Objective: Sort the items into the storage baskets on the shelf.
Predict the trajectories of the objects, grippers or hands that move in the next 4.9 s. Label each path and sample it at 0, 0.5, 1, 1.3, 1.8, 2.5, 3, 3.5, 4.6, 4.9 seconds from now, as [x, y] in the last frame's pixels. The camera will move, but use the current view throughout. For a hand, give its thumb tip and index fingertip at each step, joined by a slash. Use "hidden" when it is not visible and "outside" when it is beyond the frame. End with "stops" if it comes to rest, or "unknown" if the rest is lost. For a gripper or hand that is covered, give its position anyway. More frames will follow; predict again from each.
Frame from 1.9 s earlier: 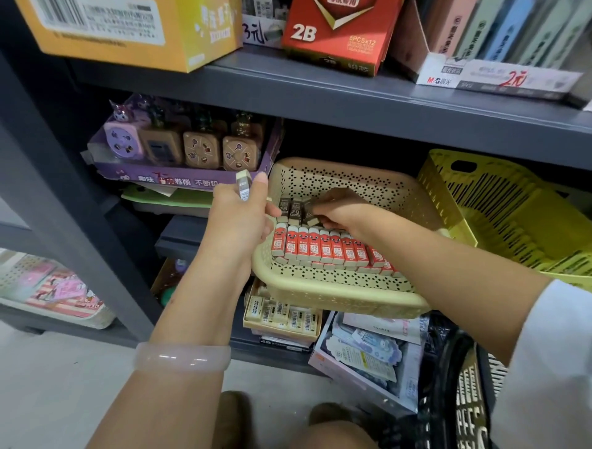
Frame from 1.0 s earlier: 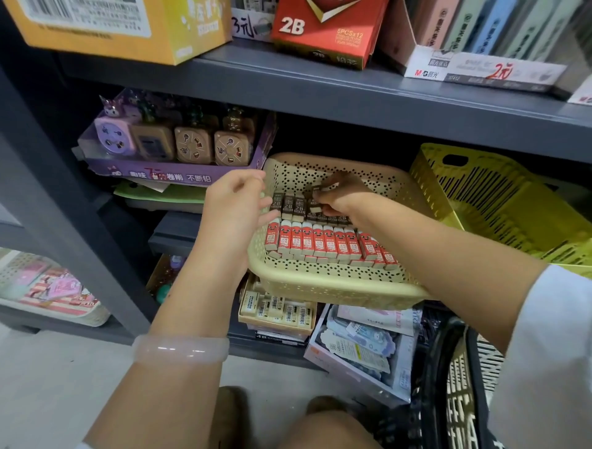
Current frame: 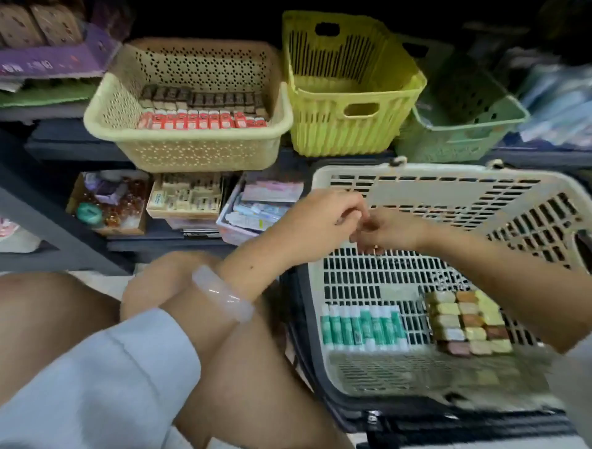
yellow slotted basket: [347, 88] [347, 88] [347, 88] [347, 88] [347, 88] [356, 92] [357, 100] stops
green and white glue stick: [399, 328] [379, 305] [363, 286] [372, 177] [261, 145] [252, 56] [319, 19] [316, 81] [312, 96] [312, 96]
green and white glue stick: [388, 328] [379, 290] [364, 232] [351, 177] [232, 116] [262, 47] [308, 50] [260, 49] [339, 71] [323, 94]
green and white glue stick: [378, 328] hidden hidden hidden hidden hidden hidden [242, 60] [249, 69] [258, 70]
green and white glue stick: [367, 328] hidden hidden hidden hidden [215, 55] [260, 58] [219, 69] [222, 73] [233, 74]
left hand: [358, 208]/[367, 214] [361, 232]/[356, 233] [362, 215]/[372, 217] [349, 152]/[352, 150] [245, 63]/[291, 78] [232, 6]/[252, 38] outside/[296, 25] [248, 34]/[246, 34] [242, 34]/[254, 50] [258, 45]/[259, 50]
right hand: [353, 236]/[354, 244] [352, 315]/[373, 291] [349, 293]/[350, 265] [331, 175]/[340, 143] [250, 66]/[235, 75] [303, 113]/[328, 129] [320, 37]/[309, 19] [312, 59]/[319, 66] [335, 68]/[341, 72] [319, 93]/[328, 92]

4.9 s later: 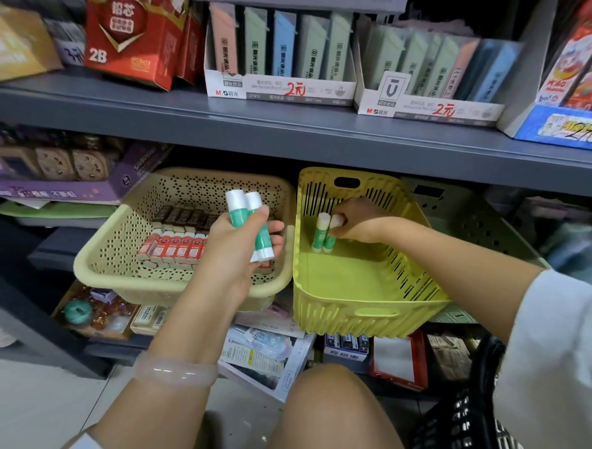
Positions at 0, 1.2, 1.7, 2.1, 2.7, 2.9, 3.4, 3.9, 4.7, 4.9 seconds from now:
green and white glue stick: [260, 227] [345, 236] stops
green and white glue stick: [240, 218] [276, 207] [324, 213] [361, 240] stops
left hand: [265, 203]/[265, 207] [279, 210]/[283, 206] [315, 211]/[304, 188] [301, 213]/[305, 198] [299, 223]/[316, 212] [428, 295]/[447, 286] outside outside outside outside
right hand: [329, 230]/[338, 230] [343, 222]/[346, 207] [328, 202]/[325, 205] [360, 227]/[370, 224] [371, 228]/[368, 211] [434, 272]/[424, 259] [537, 400]/[529, 393] outside outside outside

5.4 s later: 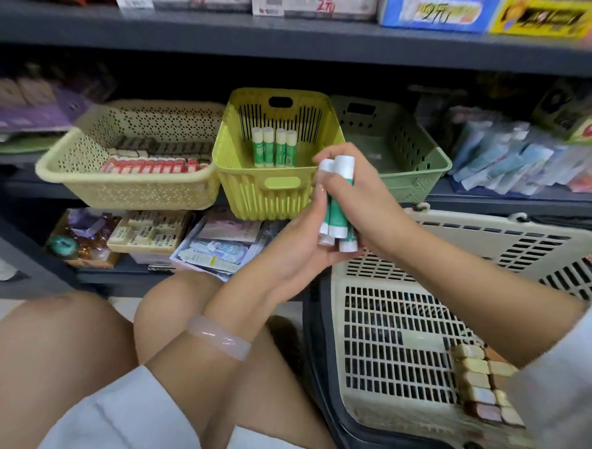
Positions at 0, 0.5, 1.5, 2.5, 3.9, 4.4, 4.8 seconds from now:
green and white glue stick: [349, 231] [250, 121] [290, 144] [300, 154] stops
green and white glue stick: [340, 197] [210, 95] [148, 87] [247, 145] [256, 156] stops
green and white glue stick: hidden hidden [185, 133] [183, 138] [266, 158] stops
green and white glue stick: [326, 204] [229, 123] [165, 118] [166, 123] [179, 133] [190, 122] [254, 113]
left hand: [326, 182]/[355, 180] [260, 130]/[268, 132] [193, 128]/[198, 123] [189, 130]/[200, 132] [177, 130]/[197, 133] [198, 132]/[195, 128] [190, 120]/[190, 107]
right hand: [315, 175]/[310, 162] [267, 99]/[272, 129] [304, 137]/[307, 118] [254, 136]/[260, 136] [259, 142]/[269, 138] [218, 92]/[220, 102] [259, 98]/[262, 96]

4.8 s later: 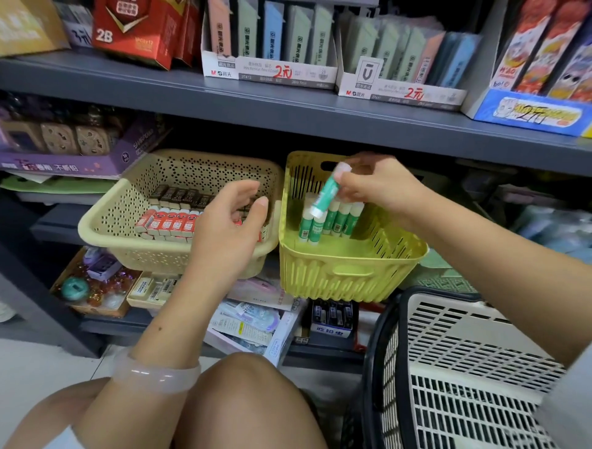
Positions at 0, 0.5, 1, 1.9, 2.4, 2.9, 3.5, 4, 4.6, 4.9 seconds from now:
green and white glue stick: [328, 192] [328, 228] [331, 228] stops
beige-capped sharpener: hidden hidden outside outside outside outside hidden hidden outside [583, 295]
yellow-capped sharpener: hidden hidden outside outside outside outside hidden hidden outside [572, 315]
left hand: [264, 196]/[264, 182] [273, 210]/[276, 193] [343, 246]/[355, 232] [420, 333]/[439, 326] [529, 394]/[527, 365] [496, 365]/[490, 356] [536, 423]/[524, 418] [530, 423]/[514, 417] [551, 323]/[575, 335] [501, 285]/[519, 302]
right hand: [331, 174]/[336, 172] [327, 218]/[335, 215] [365, 225]/[365, 214] [460, 322]/[454, 323] [514, 327]/[499, 319] [542, 366]/[526, 362] outside outside [581, 406]/[551, 322] [530, 290]/[509, 264]

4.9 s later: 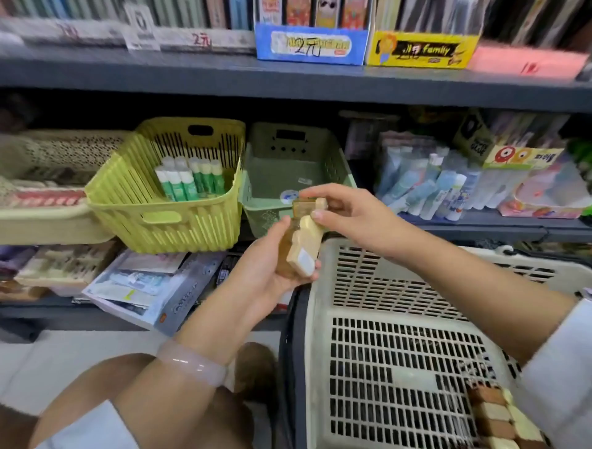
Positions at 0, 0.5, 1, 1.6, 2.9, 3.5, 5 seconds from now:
green perforated basket: [296, 176] [296, 176] [295, 182] [293, 187] [298, 189] stops
beige-capped sharpener: [310, 206] [272, 177] [257, 180] stops
yellow-capped sharpener: [310, 227] [275, 227] [268, 225] [271, 220] [258, 198] stops
cream-capped sharpener: [303, 243] [265, 233] [253, 229] [252, 226] [246, 217] [268, 180] [268, 182]
sharpener with white label: [299, 261] [256, 242] [242, 237] [243, 241] [246, 237] [229, 225] [276, 176]
left hand: [291, 214]/[311, 228] [259, 212]/[279, 225] [248, 210]/[269, 221] [245, 205]/[273, 215] [234, 203]/[267, 212] [236, 211]/[254, 216] [251, 226]/[268, 222]
right hand: [311, 215]/[297, 194] [265, 167]/[276, 169] [267, 180]/[276, 200] [273, 196]/[289, 222] [251, 227]/[238, 221] [267, 177]/[273, 176] [267, 193]/[263, 173]

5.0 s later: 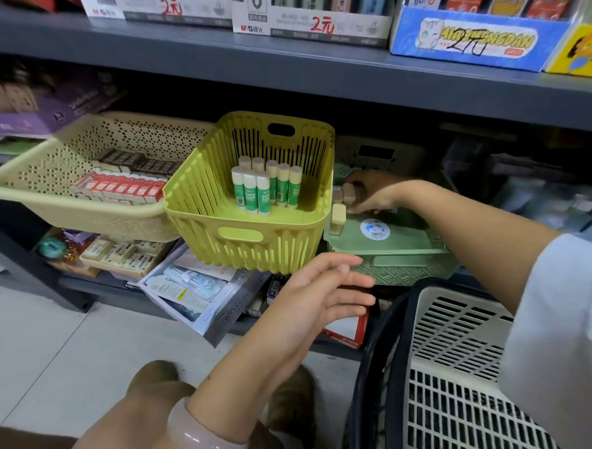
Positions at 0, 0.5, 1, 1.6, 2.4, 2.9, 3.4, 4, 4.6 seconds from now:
sharpener with white label: [360, 193] [360, 193] [365, 205] stops
left hand: [347, 264]/[367, 262] [349, 268]/[370, 265] [451, 428]/[420, 414] outside/[464, 443] [437, 448]/[419, 436] [426, 427]/[408, 415] [394, 409]/[396, 398] [413, 371]/[430, 370] [424, 382]/[429, 375]
right hand: [345, 210]/[341, 185] [344, 211]/[341, 193] [405, 240]/[399, 245] outside outside outside outside outside/[349, 379] outside/[341, 410]

